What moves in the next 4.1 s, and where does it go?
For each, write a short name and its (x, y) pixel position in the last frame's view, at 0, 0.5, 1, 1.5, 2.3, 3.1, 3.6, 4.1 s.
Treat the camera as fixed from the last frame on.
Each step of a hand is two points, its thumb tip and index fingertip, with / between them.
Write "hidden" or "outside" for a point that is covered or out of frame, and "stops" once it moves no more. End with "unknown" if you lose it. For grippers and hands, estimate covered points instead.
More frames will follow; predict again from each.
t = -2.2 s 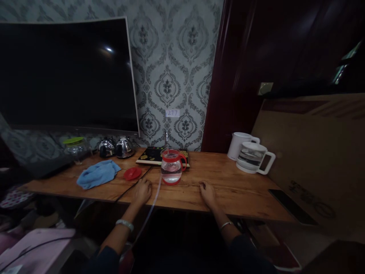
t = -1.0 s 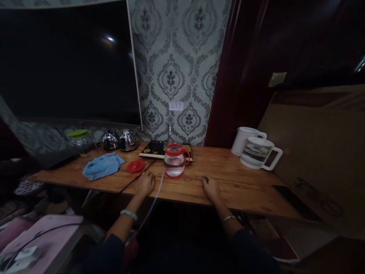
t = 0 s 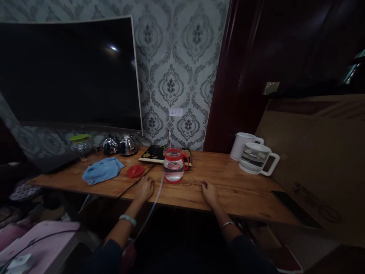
left hand: (152, 183)/(154, 184) (151, 183)/(153, 185) (152, 183)/(154, 184) (152, 182)/(153, 184) (153, 183)/(154, 184) (153, 183)/(155, 184) (152, 184)/(155, 183) (154, 155)/(156, 158)
right hand: (203, 184)/(199, 182) (204, 184)/(199, 183) (204, 184)/(200, 182) (204, 184)/(200, 182) (203, 181)/(201, 180) (195, 158)/(191, 163) (196, 166)/(195, 166) (198, 168)/(195, 168)

